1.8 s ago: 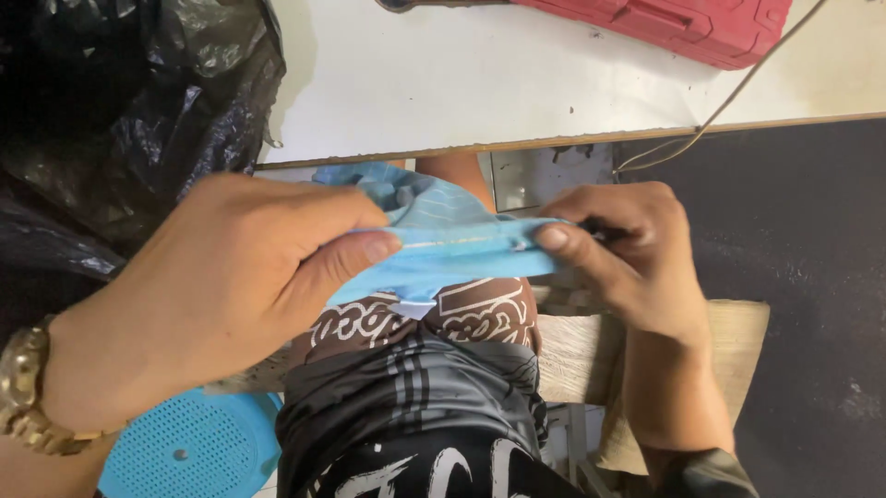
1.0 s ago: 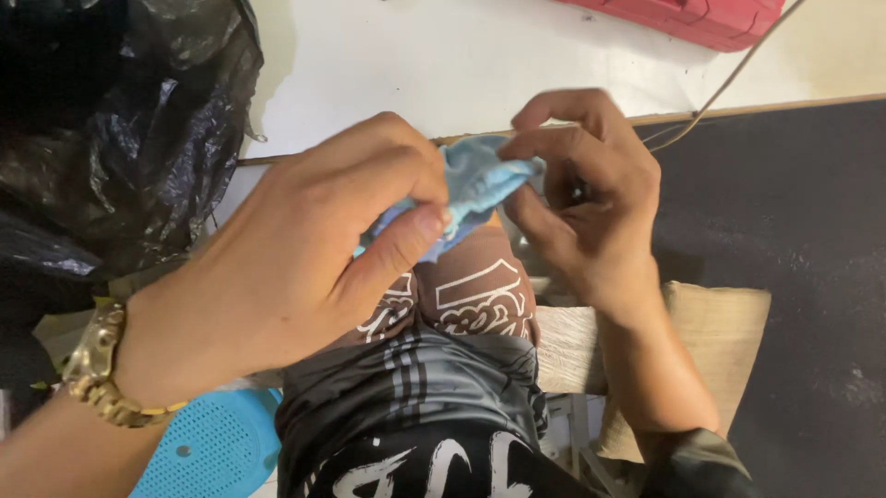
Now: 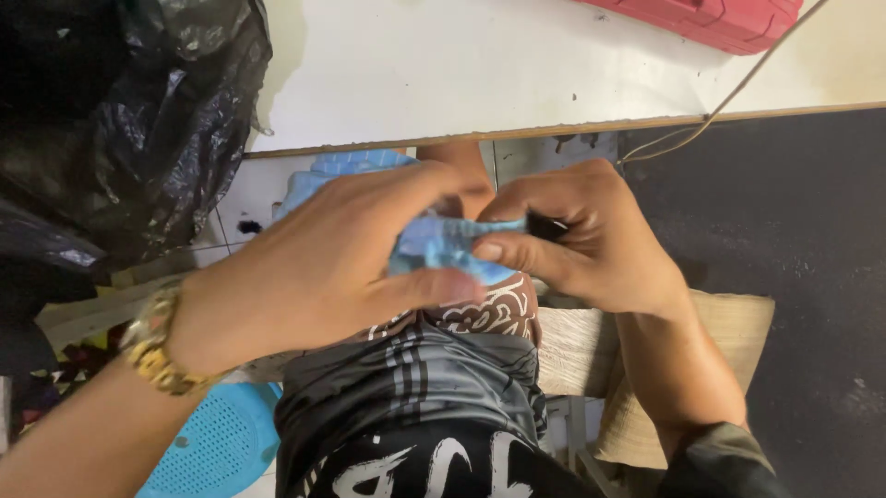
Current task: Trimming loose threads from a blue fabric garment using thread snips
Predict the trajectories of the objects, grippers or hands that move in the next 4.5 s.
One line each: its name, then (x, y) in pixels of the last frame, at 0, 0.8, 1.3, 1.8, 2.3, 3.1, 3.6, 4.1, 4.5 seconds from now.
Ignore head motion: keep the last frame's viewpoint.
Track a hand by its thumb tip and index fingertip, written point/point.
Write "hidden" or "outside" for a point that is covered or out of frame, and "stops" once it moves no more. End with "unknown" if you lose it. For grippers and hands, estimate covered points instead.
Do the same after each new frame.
light blue fabric garment: (438, 241) (422, 229) (445, 246) (437, 232) (463, 246) (440, 226) (475, 232) (441, 232) (480, 205)
black thread snips: (547, 228) (621, 220) (577, 228) (629, 212) (562, 217) (559, 201) (632, 191) (596, 193) (622, 169)
left hand: (471, 271)/(477, 215) (374, 227)/(354, 228) (434, 238)/(399, 255) (386, 238)/(377, 246) (471, 238)/(481, 200) (426, 251)/(437, 177) (431, 206)/(385, 233) (382, 235)/(339, 253) (451, 194)/(416, 212)
right hand: (489, 250)/(486, 250) (553, 230)/(557, 242) (516, 247)/(505, 235) (565, 216)/(555, 233) (502, 228)/(505, 219) (502, 207)/(489, 207) (576, 181)/(563, 193) (535, 200)/(523, 204) (560, 159)/(555, 170)

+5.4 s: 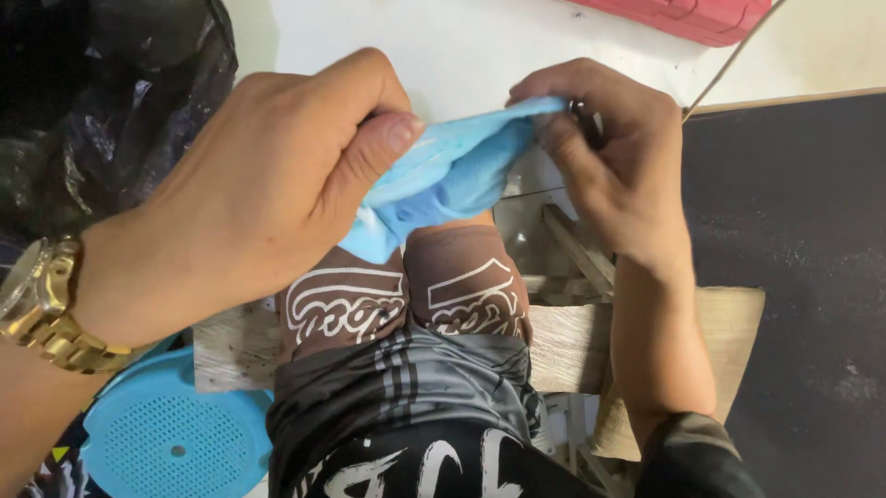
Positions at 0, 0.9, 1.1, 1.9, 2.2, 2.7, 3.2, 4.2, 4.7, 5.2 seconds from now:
light blue fabric garment: (443, 174) (431, 229) (455, 235) (442, 229) (439, 217) (418, 227) (451, 196) (377, 187) (426, 174) (455, 179)
black thread snips: (587, 125) (676, 190) (676, 203) (624, 208) (604, 196) (593, 187) (563, 188) (479, 204) hidden hidden
left hand: (411, 122)/(380, 146) (354, 239)/(323, 257) (382, 280)/(389, 294) (433, 299)/(451, 242) (412, 248)/(427, 223) (422, 282)/(440, 224) (436, 206)/(430, 218) (422, 193)/(429, 173) (441, 114)/(424, 118) (381, 120)/(352, 145)
right hand: (541, 116)/(519, 110) (597, 206)/(605, 213) (597, 226)/(601, 231) (566, 232)/(563, 238) (538, 220)/(545, 218) (533, 224)/(538, 205) (507, 190)/(503, 177) (407, 232)/(431, 185) (546, 129)/(528, 154) (616, 132)/(619, 161)

